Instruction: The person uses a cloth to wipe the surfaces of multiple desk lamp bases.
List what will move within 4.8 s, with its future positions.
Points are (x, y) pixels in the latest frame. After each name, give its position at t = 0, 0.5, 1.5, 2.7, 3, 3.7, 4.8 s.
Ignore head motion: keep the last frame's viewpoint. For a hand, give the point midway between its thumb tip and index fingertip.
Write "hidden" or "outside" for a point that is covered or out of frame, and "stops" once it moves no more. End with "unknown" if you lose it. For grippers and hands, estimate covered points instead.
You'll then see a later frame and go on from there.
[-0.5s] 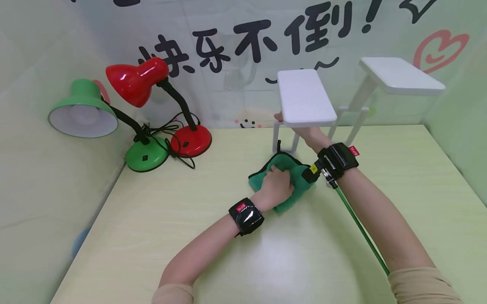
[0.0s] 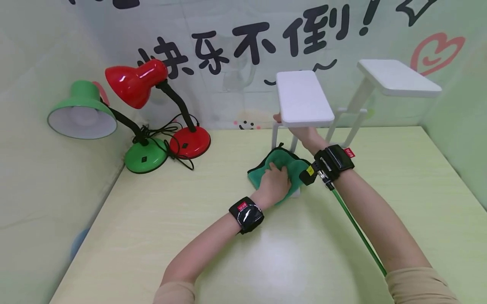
green cloth with black trim: (285, 169) (295, 188) (306, 202) (287, 209) stops
red desk lamp: (145, 89) (145, 89) (145, 89) (145, 89) (145, 89) (149, 88) (167, 97)
left hand: (281, 171) (285, 188) (295, 203) (169, 102) (165, 95) (176, 95) (197, 107)

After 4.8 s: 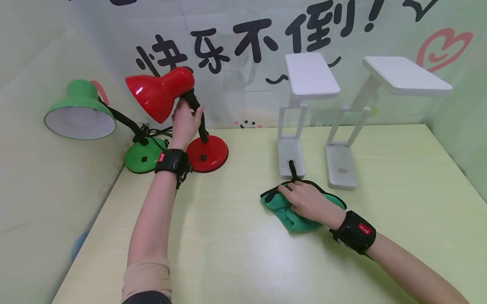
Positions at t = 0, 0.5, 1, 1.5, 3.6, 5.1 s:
green cloth with black trim: (292, 211) (292, 211) (291, 210) (293, 215) (279, 196) (281, 185)
red desk lamp: (167, 97) (178, 104) (189, 113) (216, 121) (257, 135) (256, 135)
left hand: (197, 107) (207, 110) (215, 113) (223, 120) (254, 129) (252, 129)
right hand: (282, 192) (282, 193) (284, 196) (287, 198) (271, 181) (272, 173)

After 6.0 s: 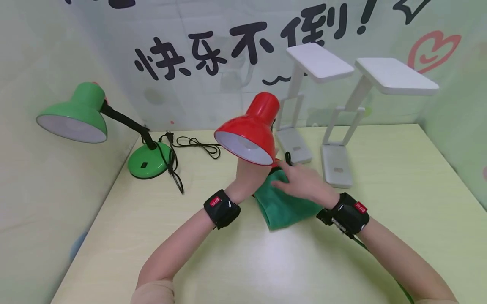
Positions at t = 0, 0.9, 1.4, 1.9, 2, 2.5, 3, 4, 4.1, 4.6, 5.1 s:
green cloth with black trim: (283, 203) (292, 202) (275, 199) (247, 186) (245, 183) (241, 178) (272, 207) (243, 183) (244, 185) (266, 198) (272, 176)
red desk lamp: (250, 135) (248, 135) (249, 136) (249, 136) (249, 136) (247, 136) (247, 137) (247, 136) (247, 136) (242, 125) (253, 115)
left hand: (270, 152) (285, 189) (266, 190) (245, 177) (244, 172) (240, 164) (268, 194) (243, 162) (244, 164) (261, 183) (267, 164)
right hand: (269, 172) (251, 133) (250, 132) (250, 135) (250, 135) (249, 135) (247, 135) (247, 134) (247, 134) (250, 130) (256, 120)

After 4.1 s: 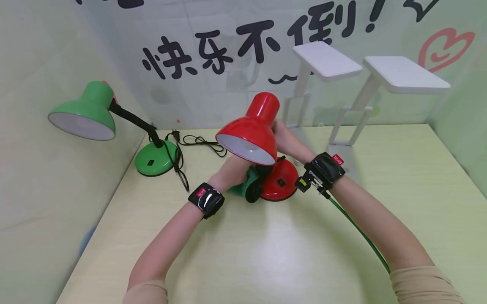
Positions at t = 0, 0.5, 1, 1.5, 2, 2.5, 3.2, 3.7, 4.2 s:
green cloth with black trim: (250, 183) (271, 197) (277, 175) (264, 166) (263, 165) (263, 164) (264, 164) (262, 163) (280, 159)
red desk lamp: (253, 135) (248, 124) (259, 114) (260, 105) stops
green desk lamp: (92, 114) (92, 114) (92, 114) (92, 114) (92, 114) (92, 114) (95, 115) (96, 117) (110, 123)
left hand: (250, 163) (267, 181) (273, 163) (257, 151) (189, 133) (142, 131) (127, 112) (131, 113) (141, 119)
right hand: (253, 133) (256, 129) (262, 119) (263, 151) (264, 167) (264, 167) (265, 167) (269, 160) (288, 160)

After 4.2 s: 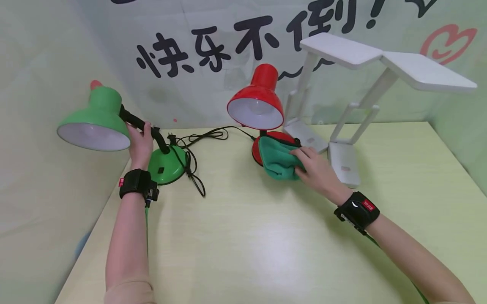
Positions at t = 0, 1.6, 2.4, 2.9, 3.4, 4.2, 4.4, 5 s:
green cloth with black trim: (279, 159) (238, 196) (245, 181) (240, 196) (245, 183) (242, 195) (247, 185) (243, 194)
green desk lamp: (103, 123) (224, 145) stops
left hand: (137, 118) (222, 172) (217, 157) stops
right hand: (288, 160) (250, 191) (251, 170) (245, 192) (250, 174) (248, 186) (251, 174) (247, 184)

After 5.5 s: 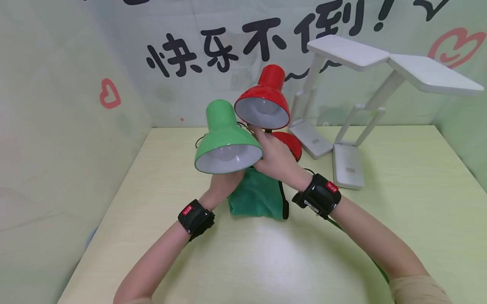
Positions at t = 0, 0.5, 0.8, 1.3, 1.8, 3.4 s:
green cloth with black trim: (257, 196) (262, 196) (263, 196) (246, 189) (237, 182) (265, 198)
left hand: (241, 161) (255, 175) (258, 188) (238, 181) (229, 166) (254, 187)
right hand: (243, 144) (225, 138) (223, 135) (222, 139) (220, 140) unknown

